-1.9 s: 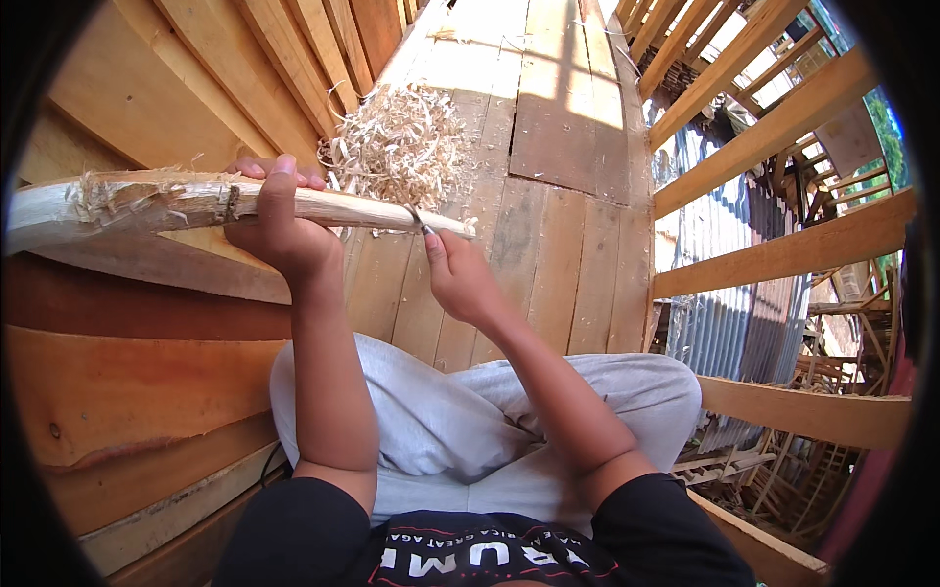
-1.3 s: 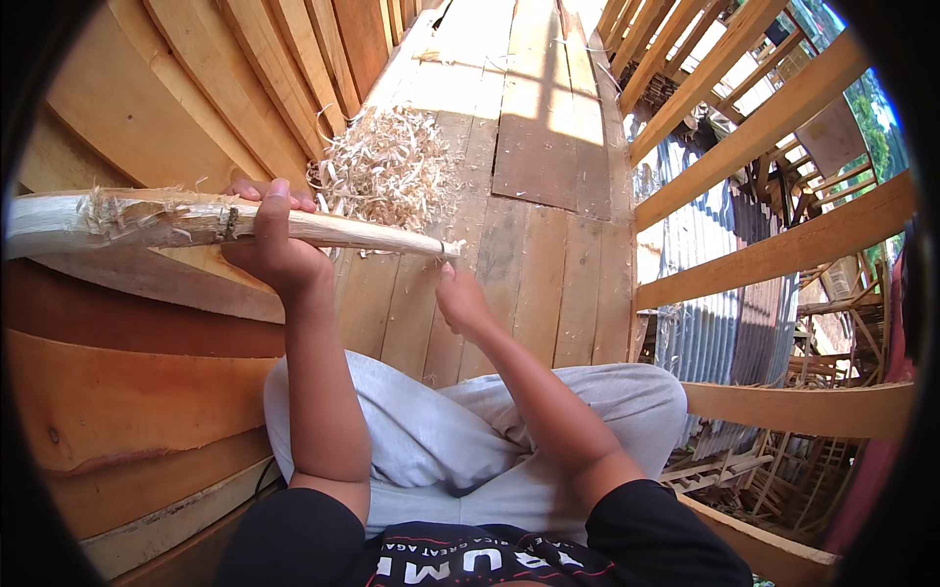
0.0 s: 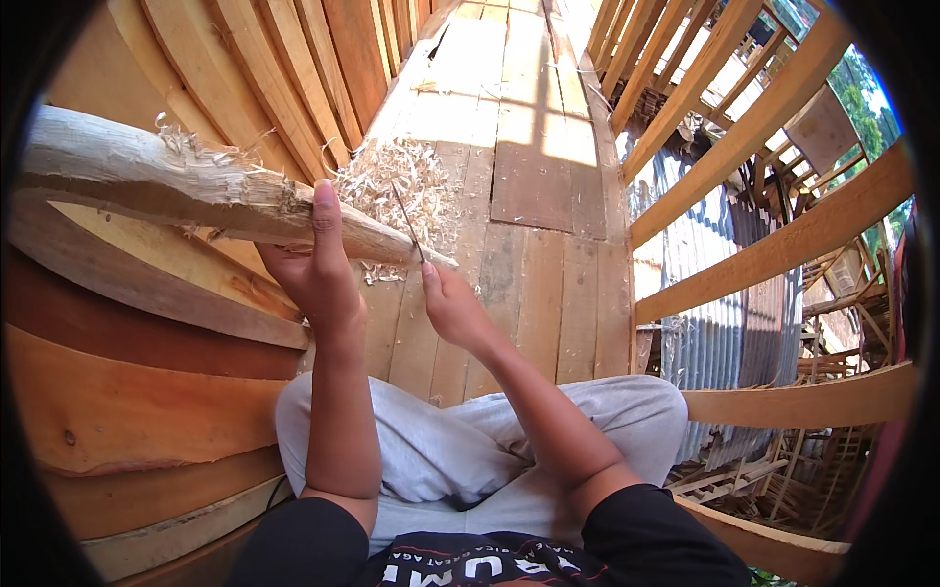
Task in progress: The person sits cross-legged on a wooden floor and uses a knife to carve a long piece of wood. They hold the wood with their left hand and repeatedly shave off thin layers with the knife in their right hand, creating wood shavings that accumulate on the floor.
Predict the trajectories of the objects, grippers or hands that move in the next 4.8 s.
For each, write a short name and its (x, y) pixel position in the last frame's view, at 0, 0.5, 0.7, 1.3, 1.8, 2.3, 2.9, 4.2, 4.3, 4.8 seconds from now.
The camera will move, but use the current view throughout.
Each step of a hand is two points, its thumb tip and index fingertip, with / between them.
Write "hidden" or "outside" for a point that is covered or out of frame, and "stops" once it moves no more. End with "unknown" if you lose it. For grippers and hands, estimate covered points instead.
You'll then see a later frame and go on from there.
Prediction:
long tapered wooden stick: (250, 203) (241, 231) (236, 258) (242, 243) (264, 245) (265, 251) (270, 246) (278, 254) (279, 251) (265, 262)
carving knife: (413, 235) (445, 253) (407, 239) (433, 226) (434, 250) (410, 252) (469, 260) (451, 254) (472, 258) (447, 261)
left hand: (321, 188)/(280, 181) (362, 226)/(339, 207) (363, 247)/(334, 226) (355, 235)/(333, 214) (346, 237)/(326, 215) (347, 251)/(324, 221) (353, 252)/(332, 222) (347, 272)/(331, 241) (348, 270)/(335, 241) (327, 281)/(316, 254)
right hand: (427, 266)/(431, 285) (447, 280)/(449, 294) (425, 269)/(427, 288) (445, 266)/(447, 288) (442, 268)/(446, 287) (428, 270)/(434, 293) (473, 273)/(473, 291) (461, 271)/(462, 291) (472, 273)/(473, 293) (454, 275)/(458, 290)

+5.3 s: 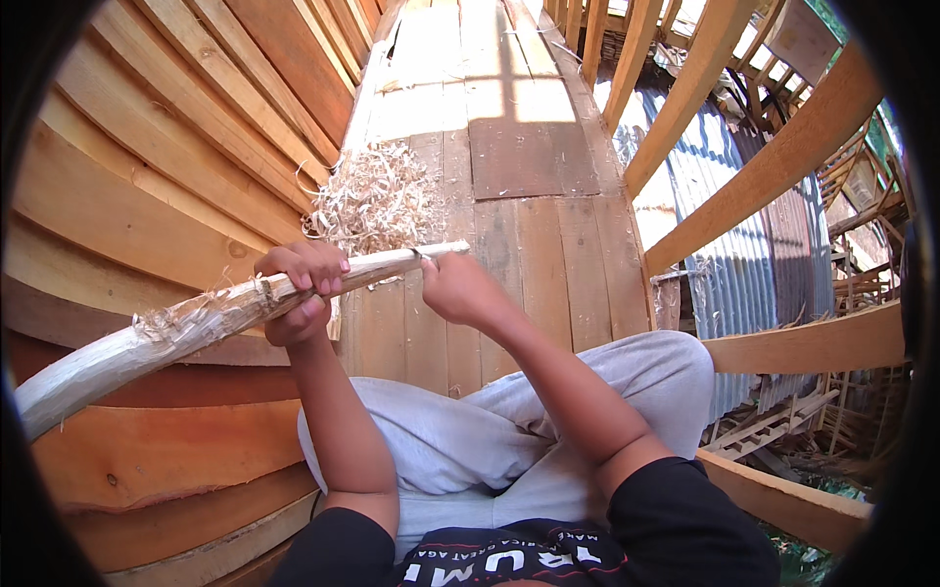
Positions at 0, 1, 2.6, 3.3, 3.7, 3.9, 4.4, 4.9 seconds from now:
long tapered wooden stick: (247, 302) (241, 282) (247, 278) (248, 283) (247, 293) (249, 287) (247, 258) (242, 262)
carving knife: (417, 254) (436, 242) (403, 249) (426, 247) (407, 253) (445, 238) (459, 253) (450, 255)
left hand: (312, 306)/(298, 284) (298, 283)/(284, 256) (305, 276)/(286, 248) (313, 291)/(294, 260) (302, 302)/(285, 276) (302, 292)/(283, 262) (286, 221)/(256, 221) (277, 219)/(255, 231)
right hand: (436, 263)/(447, 279) (447, 258)/(454, 280) (427, 261)/(434, 278) (436, 255)/(445, 275) (425, 261)/(435, 279) (454, 258)/(460, 274) stops

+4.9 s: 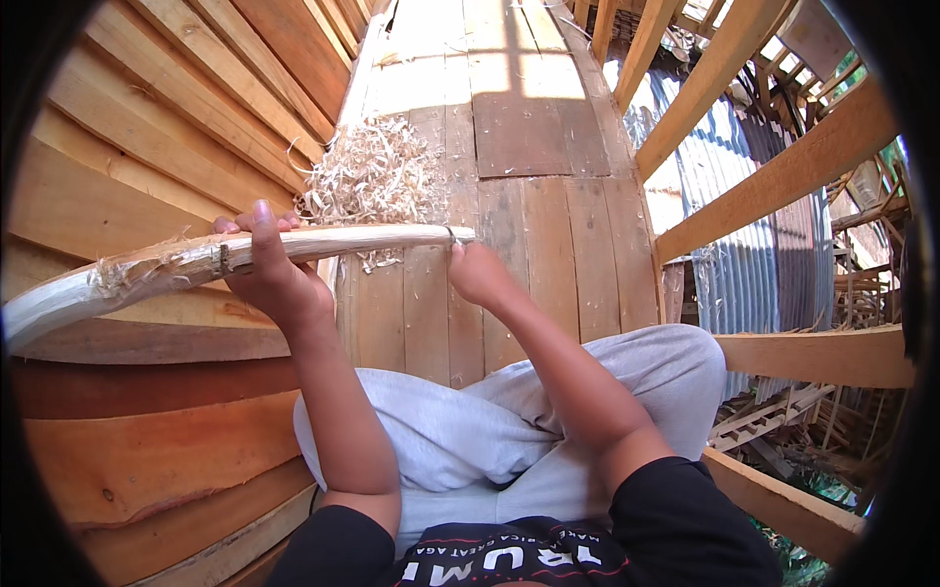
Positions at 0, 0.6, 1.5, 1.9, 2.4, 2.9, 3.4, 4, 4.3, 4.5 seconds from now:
carving knife: (451, 236) (461, 233) (467, 240) (453, 234) (416, 235) (403, 237) (441, 230) (441, 235) (458, 233) (408, 236)
left hand: (260, 207)/(237, 221) (267, 206)/(242, 217) (277, 205)/(245, 217) (272, 205)/(251, 219) (249, 216)/(242, 230) (243, 220)/(242, 232) stops
right hand: (456, 247)/(464, 264) (458, 247)/(465, 261) (466, 256)/(475, 270) (452, 249)/(461, 266) (426, 252)/(437, 268) (425, 252)/(436, 266) (441, 250)/(451, 262) (443, 250)/(453, 265) (459, 247)/(466, 264) (428, 253)/(437, 269)

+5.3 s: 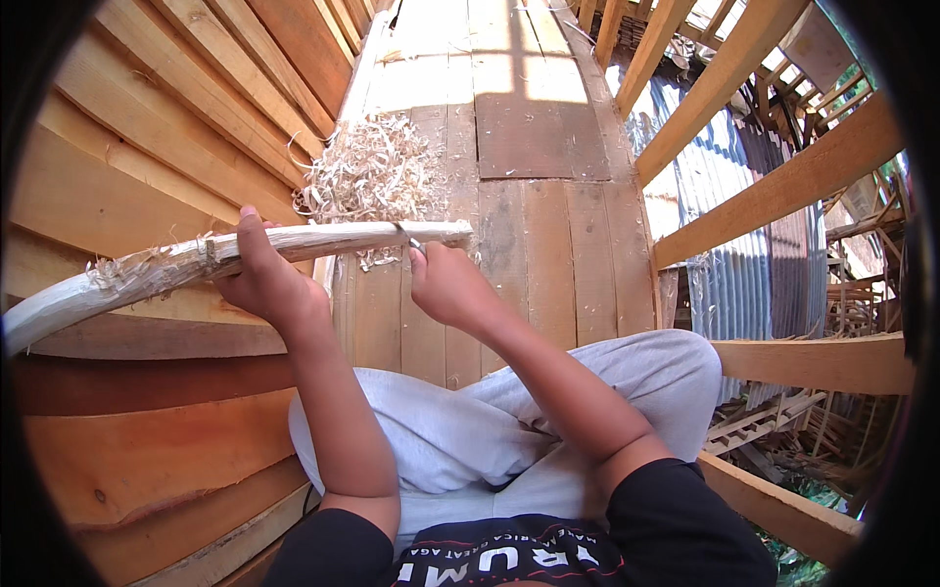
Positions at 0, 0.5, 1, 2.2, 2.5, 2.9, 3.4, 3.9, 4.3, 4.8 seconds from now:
long tapered wooden stick: (214, 255) (220, 248) (226, 244) (231, 249) (236, 259) (228, 262) (217, 248) (219, 249) (223, 249) (230, 244)
carving knife: (405, 235) (464, 230) (470, 240) (475, 242) (477, 242) (477, 255) (455, 223) (468, 227) (469, 230) (477, 222)
left hand: (246, 213)/(240, 228) (248, 207)/(247, 222) (265, 202)/(247, 212) (301, 214)/(271, 215) (300, 218)/(268, 223) (274, 223)/(256, 227) (253, 205)/(227, 218) (258, 205)/(222, 218) stops
right hand: (424, 252)/(432, 266) (458, 243)/(467, 257) (471, 250)/(485, 265) (477, 260)/(490, 280) (480, 265)/(491, 281) (489, 285)/(490, 295) (469, 253)/(474, 259) (475, 247)/(480, 276) (476, 245)/(487, 271) (485, 245)/(497, 272)

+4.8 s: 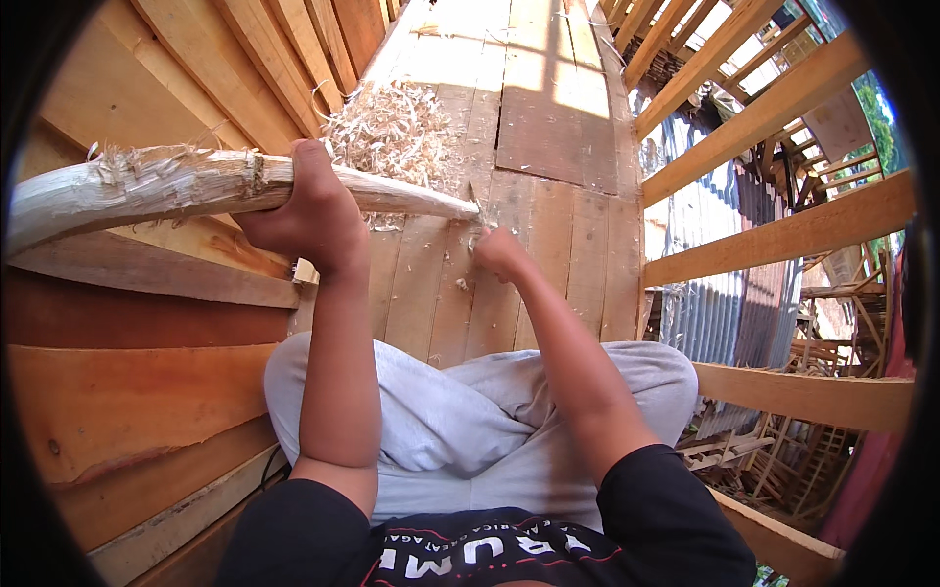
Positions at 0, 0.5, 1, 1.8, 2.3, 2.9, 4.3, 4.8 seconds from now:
long tapered wooden stick: (245, 179) (242, 190) (235, 202) (237, 203) (233, 201) (228, 186) (233, 185) (238, 184)
carving knife: (477, 208) (468, 203) (435, 202) (448, 202) (443, 208) (426, 205) (471, 214) (456, 199)
left hand: (296, 143)/(243, 150) (286, 155)/(257, 159) (295, 166)/(264, 172) (308, 173)/(266, 171) (289, 160)/(258, 163) (264, 140)/(224, 157) (267, 144)/(225, 167) (279, 145)/(225, 161)
right hand: (481, 231)/(488, 259) (474, 227)/(477, 255) (475, 214)/(477, 240) (486, 228)/(488, 244) (476, 228)/(477, 247) (441, 219)/(442, 238) (460, 222)/(461, 248) (471, 227)/(477, 252)

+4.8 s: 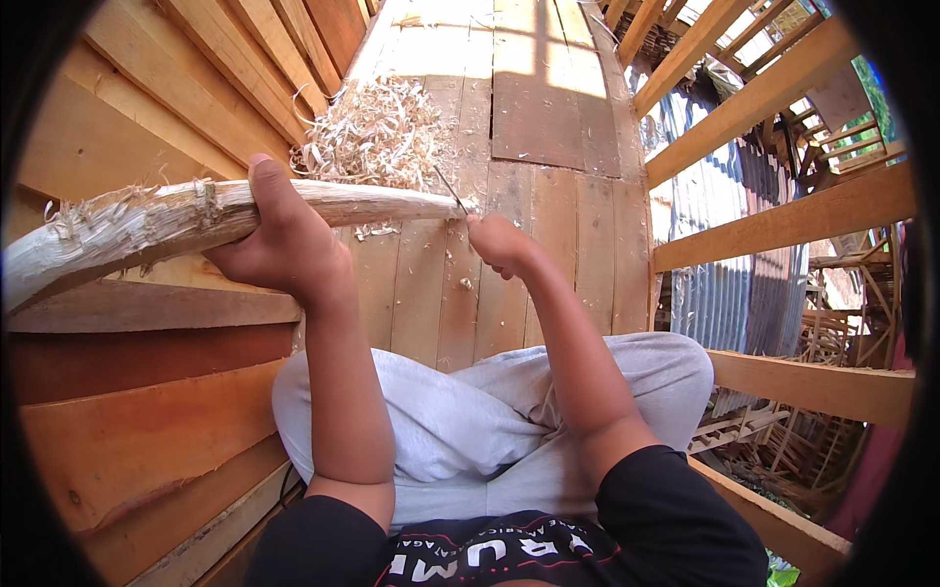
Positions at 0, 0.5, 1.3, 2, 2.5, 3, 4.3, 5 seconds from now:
long tapered wooden stick: (217, 210) (235, 197) (248, 197) (254, 186) (232, 207) (189, 257) (197, 229) (153, 271)
carving knife: (454, 195) (463, 215) (469, 229) (474, 229) (476, 233) (492, 208) (491, 187) (517, 193)
left hand: (253, 164)/(203, 186) (298, 154)/(269, 166) (319, 156)/(285, 157) (339, 154)/(310, 158) (298, 166)/(273, 174) (233, 206)/(208, 214) (255, 167)/(184, 197) (164, 211)/(134, 223)
right hand: (472, 224)/(479, 250) (479, 244)/(486, 259) (481, 252)/(483, 263) (484, 250)/(485, 267) (484, 260)/(493, 277) (492, 232)/(502, 252) (479, 215)/(487, 228) (505, 221)/(515, 234)

